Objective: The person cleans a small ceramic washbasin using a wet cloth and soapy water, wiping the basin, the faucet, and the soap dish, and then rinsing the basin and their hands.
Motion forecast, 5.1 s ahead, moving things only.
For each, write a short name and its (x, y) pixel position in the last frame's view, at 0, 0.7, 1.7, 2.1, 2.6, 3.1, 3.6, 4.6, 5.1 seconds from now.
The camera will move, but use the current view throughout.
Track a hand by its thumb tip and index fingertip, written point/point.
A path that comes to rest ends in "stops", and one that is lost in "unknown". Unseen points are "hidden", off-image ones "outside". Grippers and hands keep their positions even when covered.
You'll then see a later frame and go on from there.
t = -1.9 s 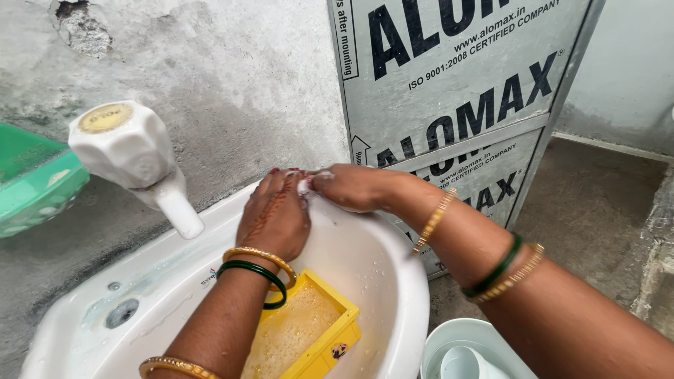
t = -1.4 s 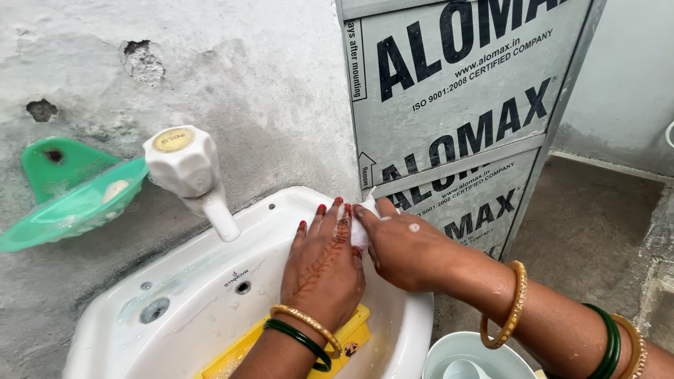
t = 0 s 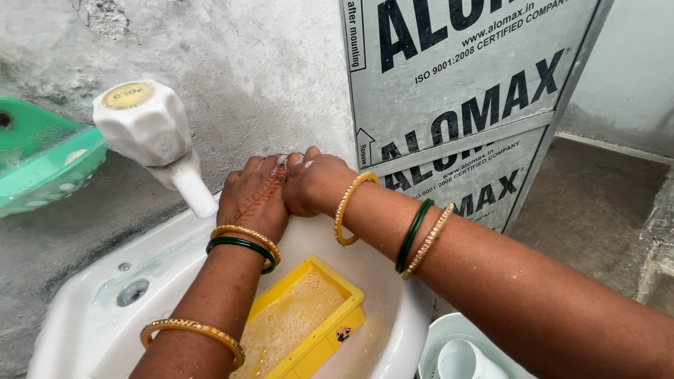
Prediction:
white wet cloth: (283, 161) (312, 178) (198, 252) (138, 291) (268, 193) (94, 285) (113, 269) (141, 233) (152, 219)
left hand: (280, 185)/(284, 167) (309, 200)/(310, 189) (149, 306)/(143, 300) (140, 341)/(127, 304) (264, 231)/(259, 218) (109, 329)/(98, 331) (103, 301)/(119, 278) (198, 208)/(203, 238) (129, 282)/(129, 289)
right hand: (301, 187)/(300, 159) (327, 211)/(323, 191) (168, 339)/(171, 245) (146, 337)/(108, 275) (270, 253)/(260, 192) (114, 340)/(91, 309) (137, 275)/(136, 274) (217, 227)/(208, 216) (153, 269)/(149, 266)

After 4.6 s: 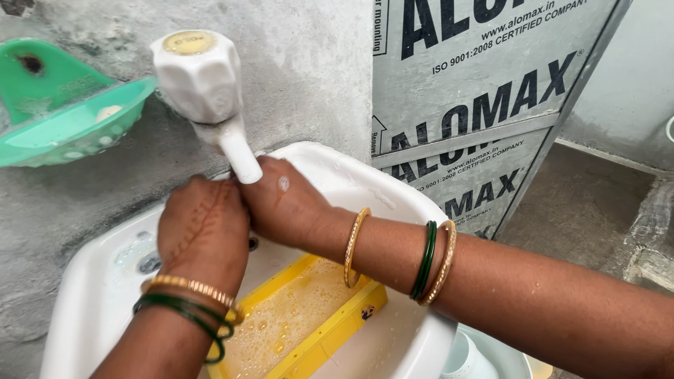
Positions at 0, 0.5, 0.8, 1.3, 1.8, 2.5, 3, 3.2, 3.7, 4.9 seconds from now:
white wet cloth: (166, 205) (177, 192) (172, 194) (165, 199) (157, 204) (264, 154) (152, 221) (179, 191) (290, 138) (286, 132)
left hand: (224, 182)/(225, 214) (153, 254)/(150, 262) (254, 210)/(259, 202) (243, 205)/(241, 193) (174, 278)/(150, 269) (306, 215)/(283, 181) (221, 308)/(140, 277) (255, 283)/(178, 220) (332, 234)/(285, 147) (324, 239)/(284, 149)
right hand: (242, 202)/(233, 191) (179, 240)/(173, 238) (253, 169)/(254, 168) (252, 174)/(255, 165) (176, 263)/(140, 246) (279, 155)/(281, 152) (193, 284)/(134, 253) (207, 215)/(195, 214) (294, 146)/(295, 143) (290, 151)/(295, 133)

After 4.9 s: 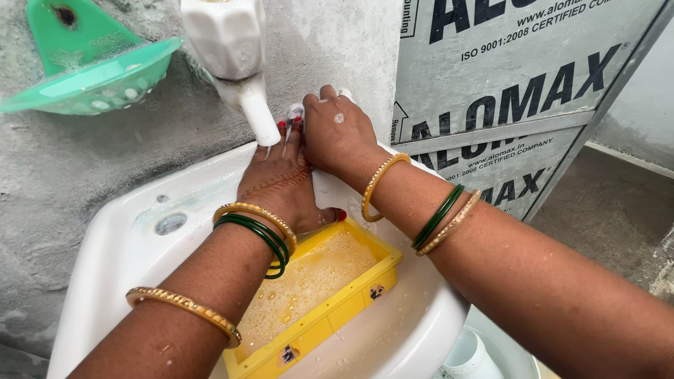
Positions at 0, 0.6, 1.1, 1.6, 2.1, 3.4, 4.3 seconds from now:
white wet cloth: (307, 113) (165, 202) (68, 229) (79, 235) (67, 286) (36, 246) (171, 208)
left hand: (340, 225)/(305, 130) (216, 262)/(144, 211) (137, 279)/(100, 262) (163, 288)/(155, 260) (168, 323)/(163, 311) (153, 316)/(96, 260) (193, 267)/(143, 204)
right hand: (310, 133)/(316, 115) (201, 241)/(145, 211) (62, 258)/(61, 242) (68, 259)/(84, 248) (52, 324)/(104, 293) (35, 292)/(43, 240) (169, 248)/(153, 202)

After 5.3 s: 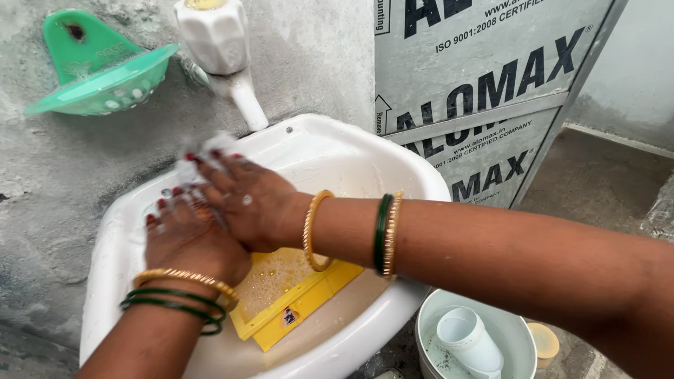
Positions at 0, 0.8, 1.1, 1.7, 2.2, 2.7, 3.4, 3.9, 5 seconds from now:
white wet cloth: (200, 171) (315, 113) (324, 159) (370, 153) (347, 155) (368, 146) (347, 167) (290, 114) hidden
left hand: (242, 239)/(189, 182) (306, 193)/(291, 119) (327, 185)/(306, 114) (369, 191)/(360, 131) (334, 186)/(331, 121) (370, 192)/(357, 122) (345, 164)/(328, 115) (267, 190)/(269, 135) (171, 286)/(185, 278)
right hand: (233, 231)/(201, 178) (307, 172)/(308, 112) (320, 163)/(328, 117) (363, 165)/(379, 174) (343, 162)/(352, 161) (371, 174)/(383, 169) (345, 167)/(352, 150) (269, 184)/(272, 117) (78, 277)/(90, 272)

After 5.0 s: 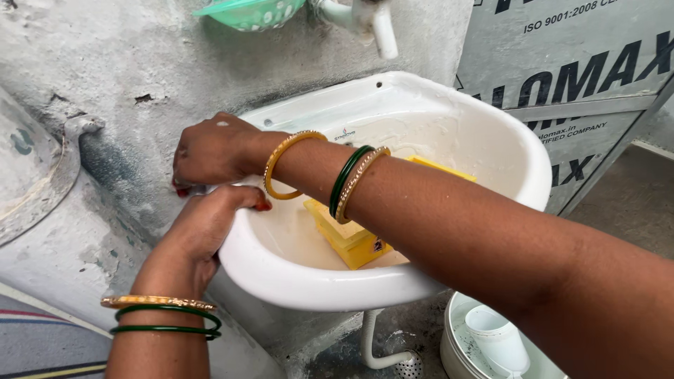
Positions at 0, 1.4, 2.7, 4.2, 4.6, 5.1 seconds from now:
white wet cloth: hidden (211, 152) (292, 122) (304, 116) (270, 116) (268, 111)
left hand: (262, 201)/(266, 202) (252, 205)/(225, 192) (317, 169)/(275, 122) (312, 155)/(290, 127) (251, 139)/(221, 119) (275, 148)/(242, 122)
right hand: (183, 180)/(187, 181) (201, 158)/(189, 147) (311, 173)/(308, 108) (312, 121)/(312, 114) (290, 129)/(283, 118) (276, 145)/(251, 109)

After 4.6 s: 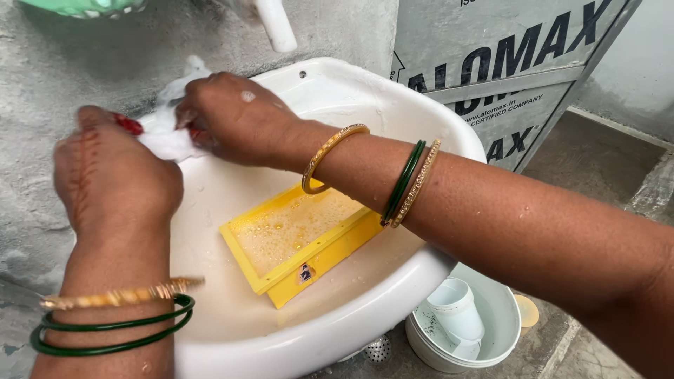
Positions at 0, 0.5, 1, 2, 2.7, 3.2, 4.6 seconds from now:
white wet cloth: (172, 124) (166, 119) (202, 110) (307, 49) (175, 113) (325, 56) (351, 89)
left hand: (149, 158)/(101, 136) (185, 165)/(134, 137) (156, 155)/(137, 132) (168, 154)/(141, 122) (181, 177)/(159, 142) (239, 173)/(243, 120) (332, 116)/(314, 91)
right hand: (201, 139)/(192, 125) (184, 161)/(139, 120) (226, 104)/(192, 75) (289, 73)/(292, 41) (222, 144)/(191, 121) (340, 85)/(353, 49) (350, 92)/(342, 103)

